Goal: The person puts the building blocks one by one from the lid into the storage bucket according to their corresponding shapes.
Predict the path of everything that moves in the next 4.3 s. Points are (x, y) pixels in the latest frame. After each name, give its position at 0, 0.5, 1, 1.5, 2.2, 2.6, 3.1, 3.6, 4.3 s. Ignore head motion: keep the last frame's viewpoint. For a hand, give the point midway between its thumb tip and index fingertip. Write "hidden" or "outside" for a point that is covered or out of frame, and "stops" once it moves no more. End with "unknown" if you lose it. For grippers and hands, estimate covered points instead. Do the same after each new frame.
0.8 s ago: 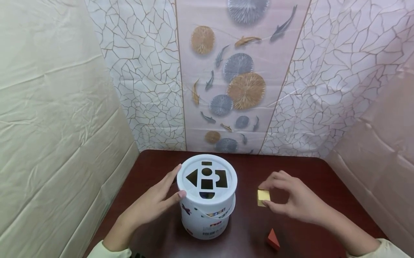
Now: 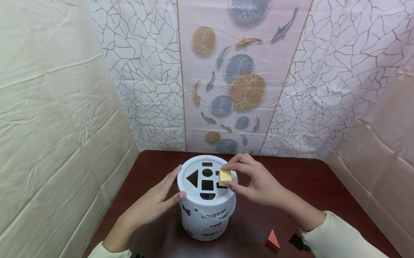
yellow cube block: (225, 178) (213, 177) (207, 181) hidden hidden hidden hidden hidden hidden
right hand: (227, 177) (215, 177) (210, 181) (211, 180) (240, 182) (259, 191) (271, 213) (275, 232) (276, 242)

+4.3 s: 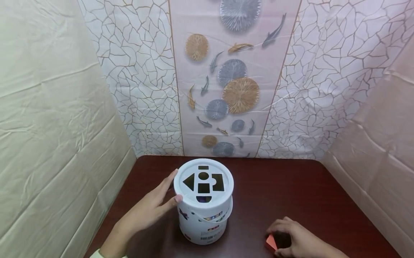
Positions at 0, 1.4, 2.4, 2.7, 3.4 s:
red triangular block: (272, 244) (252, 194) (207, 177) (197, 177) (188, 179)
right hand: (273, 242) (257, 191) (213, 175) (204, 174) (194, 178)

